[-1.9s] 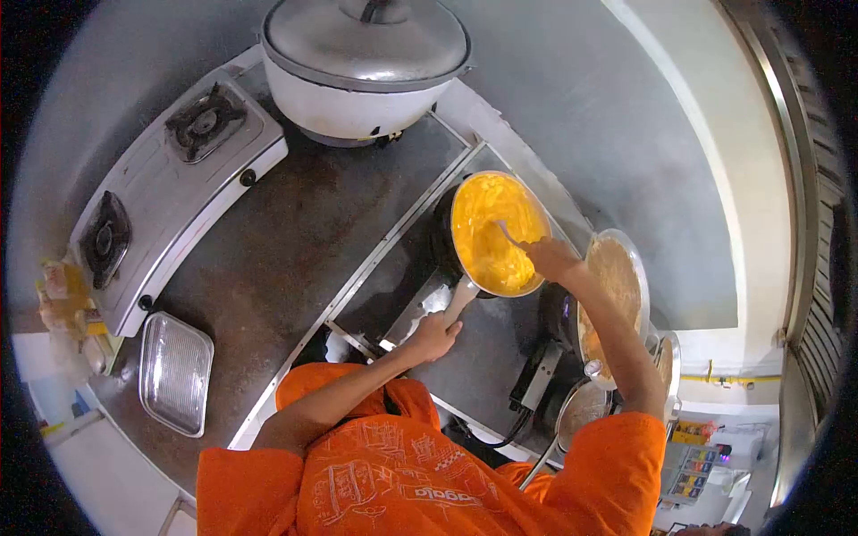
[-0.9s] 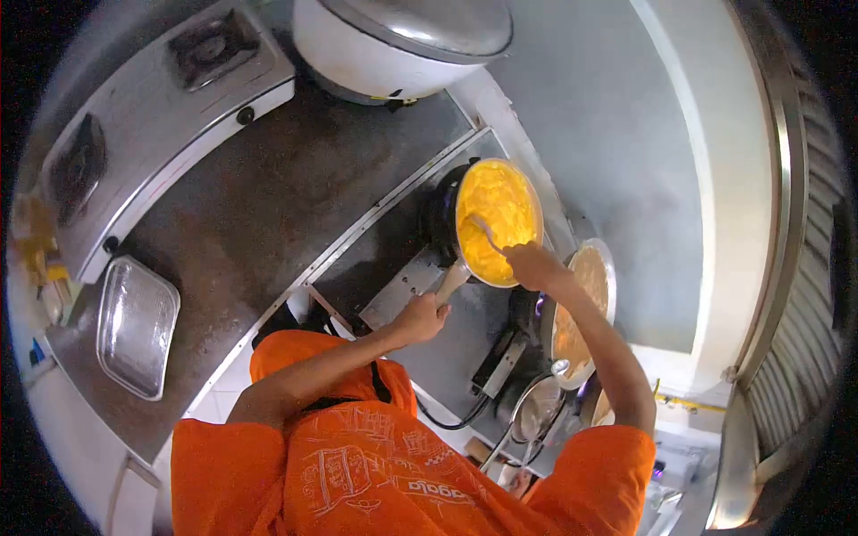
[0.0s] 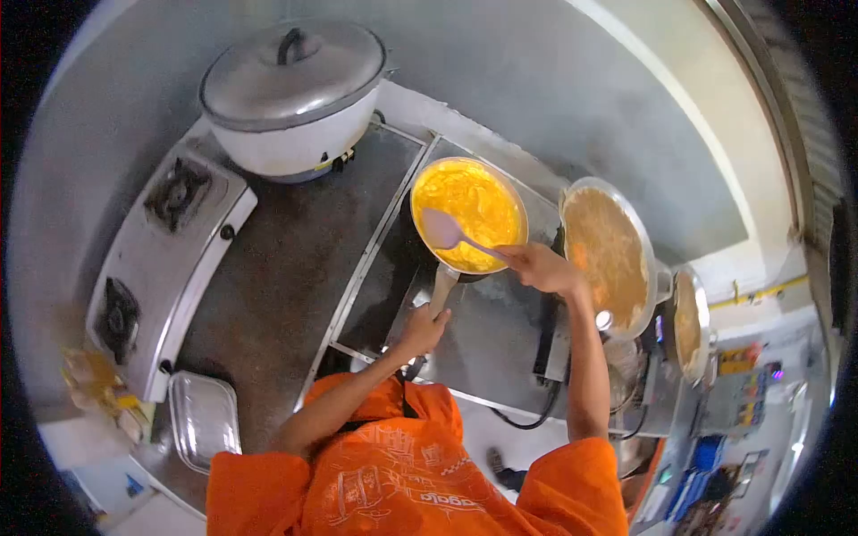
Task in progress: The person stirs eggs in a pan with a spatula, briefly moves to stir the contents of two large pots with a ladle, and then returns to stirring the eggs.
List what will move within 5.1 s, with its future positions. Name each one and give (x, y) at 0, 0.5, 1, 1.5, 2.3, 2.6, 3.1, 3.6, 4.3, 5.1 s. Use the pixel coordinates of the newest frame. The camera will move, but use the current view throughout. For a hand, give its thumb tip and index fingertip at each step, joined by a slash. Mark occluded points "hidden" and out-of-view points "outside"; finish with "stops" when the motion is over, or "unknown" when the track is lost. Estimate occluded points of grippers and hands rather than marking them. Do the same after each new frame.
lilac spatula: (469, 243) (467, 191) (534, 213) (485, 188) (505, 252) (491, 229) (500, 191) (480, 246) (498, 204) (454, 206)
right hand: (510, 262)/(496, 247) (463, 212)/(465, 214) (551, 225)/(551, 228) (499, 211)/(500, 208) (540, 264)/(527, 256) (519, 245)/(508, 234) (543, 198)/(530, 194) (513, 263)/(515, 259) (524, 218)/(526, 219) (478, 224)/(484, 226)

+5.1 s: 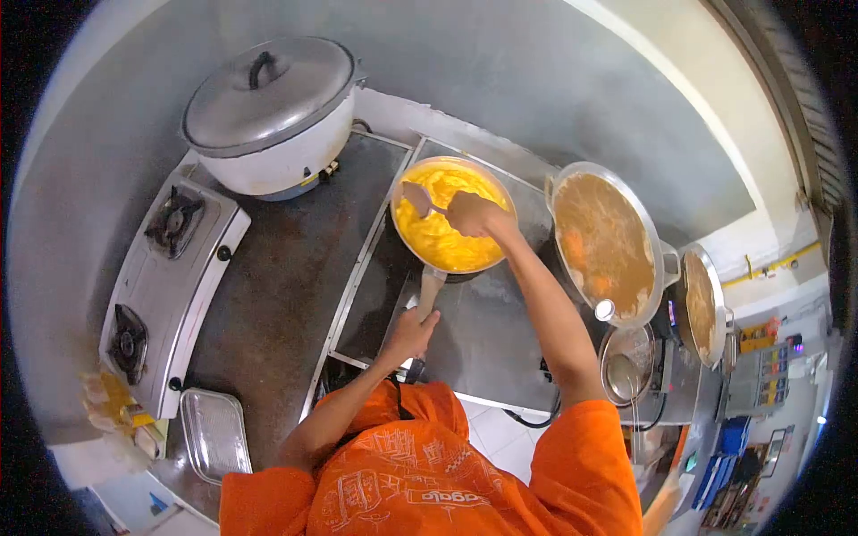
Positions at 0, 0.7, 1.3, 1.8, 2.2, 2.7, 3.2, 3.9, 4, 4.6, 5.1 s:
lilac spatula: (432, 206) (485, 256) (474, 204) (518, 225) (460, 227) (463, 214) (462, 245) (468, 193) (483, 197) (458, 234) (455, 190)
right hand: (457, 222)/(465, 224) (522, 256)/(522, 256) (494, 230)/(492, 227) (556, 216)/(559, 218) (498, 235)/(490, 237) (474, 218)/(467, 212) (494, 250)/(494, 252) (480, 209)/(484, 210) (507, 215)/(507, 215) (493, 247)/(481, 240) (489, 199)/(481, 193)

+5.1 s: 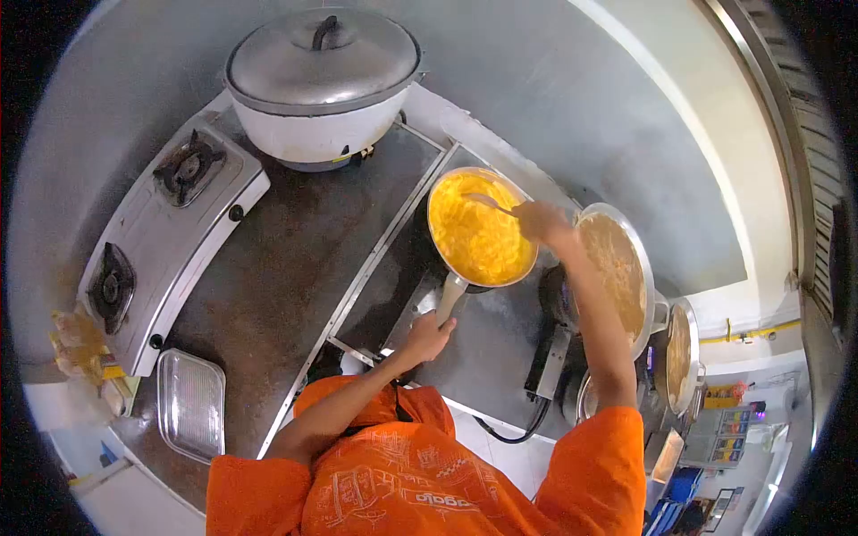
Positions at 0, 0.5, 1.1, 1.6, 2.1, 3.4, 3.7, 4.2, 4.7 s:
lilac spatula: (497, 206) (506, 270) (492, 211) (538, 266) (515, 236) (482, 244) (484, 222) (507, 257) (488, 240)
right hand: (528, 223)/(521, 216) (539, 286)/(526, 282) (513, 227)/(510, 226) (576, 264)/(578, 265) (547, 245)/(546, 243) (507, 266)/(503, 260) (498, 244)/(493, 238) (557, 270)/(548, 263) (499, 261)/(500, 256)

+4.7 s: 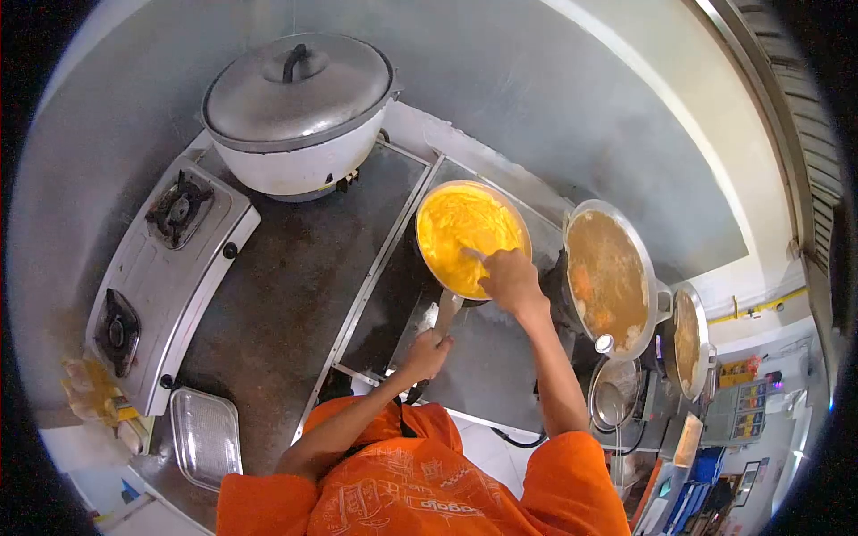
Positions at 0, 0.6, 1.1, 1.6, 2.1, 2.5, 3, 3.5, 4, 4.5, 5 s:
lilac spatula: (477, 256) (491, 220) (478, 285) (471, 239) (497, 254) (467, 265) (480, 242) (484, 275) (492, 232) (531, 282) (504, 236)
frying pan of scrambled eggs: (472, 240) (473, 241) (471, 242) (473, 241) (473, 244) (470, 247) (466, 252) (470, 240) (498, 255) (484, 245) (474, 242)
left hand: (451, 339)/(443, 345) (452, 340)/(445, 343) (451, 339)/(444, 348) (451, 339)/(444, 346) (461, 327)/(462, 320) (456, 326)/(451, 339) (457, 330)/(455, 341) (448, 339)/(438, 341) stops
right hand: (490, 275)/(491, 270) (511, 227)/(504, 216) (514, 295)/(506, 290) (489, 258)/(488, 253) (530, 261)/(535, 258) (487, 274)/(486, 266) (511, 265)/(507, 248) (504, 291)/(489, 271) (504, 247)/(502, 236) (551, 291)/(554, 286) (534, 252)/(535, 251)

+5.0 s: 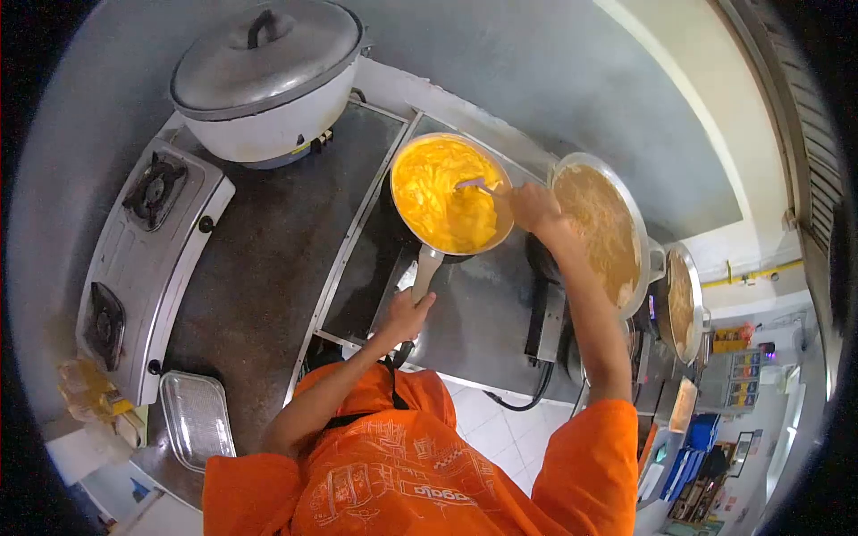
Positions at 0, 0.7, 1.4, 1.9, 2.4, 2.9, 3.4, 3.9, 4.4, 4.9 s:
lilac spatula: (484, 186) (502, 242) (463, 178) (444, 215) (448, 174) (515, 199) (453, 174) (493, 219) (460, 205) (486, 182)
right hand: (517, 203)/(519, 202) (539, 245)/(541, 245) (479, 193)/(482, 194) (489, 223)/(487, 217) (464, 193)/(469, 194) (530, 213)/(530, 211) (474, 199)/(475, 199) (538, 229)/(537, 229) (484, 224)/(484, 222) (519, 197)/(522, 198)

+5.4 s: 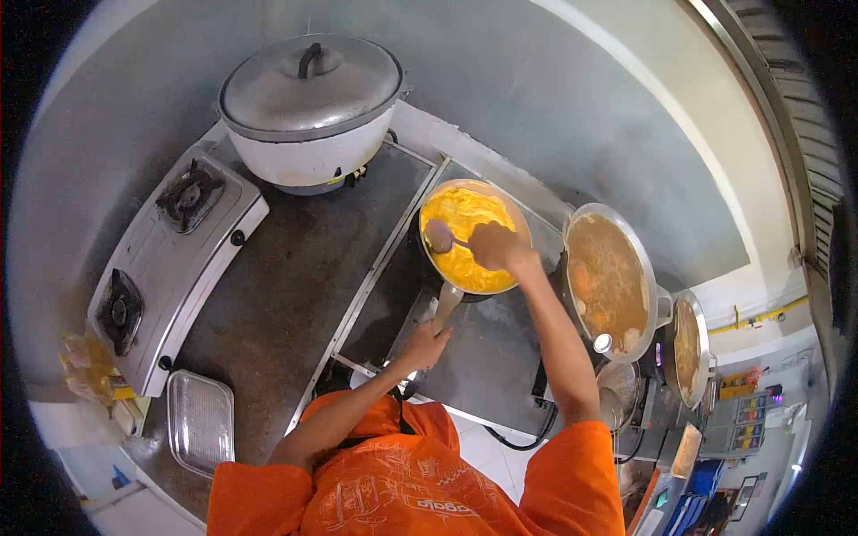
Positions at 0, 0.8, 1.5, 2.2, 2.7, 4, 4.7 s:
lilac spatula: (453, 241) (527, 220) (497, 241) (482, 242) (507, 251) (475, 227) (466, 265)
right hand: (476, 251)/(479, 247) (550, 230)/(553, 232) (542, 259)/(532, 253) (509, 258)/(488, 240) (552, 247)/(543, 247) (485, 244)/(475, 212) (488, 279)/(478, 273)

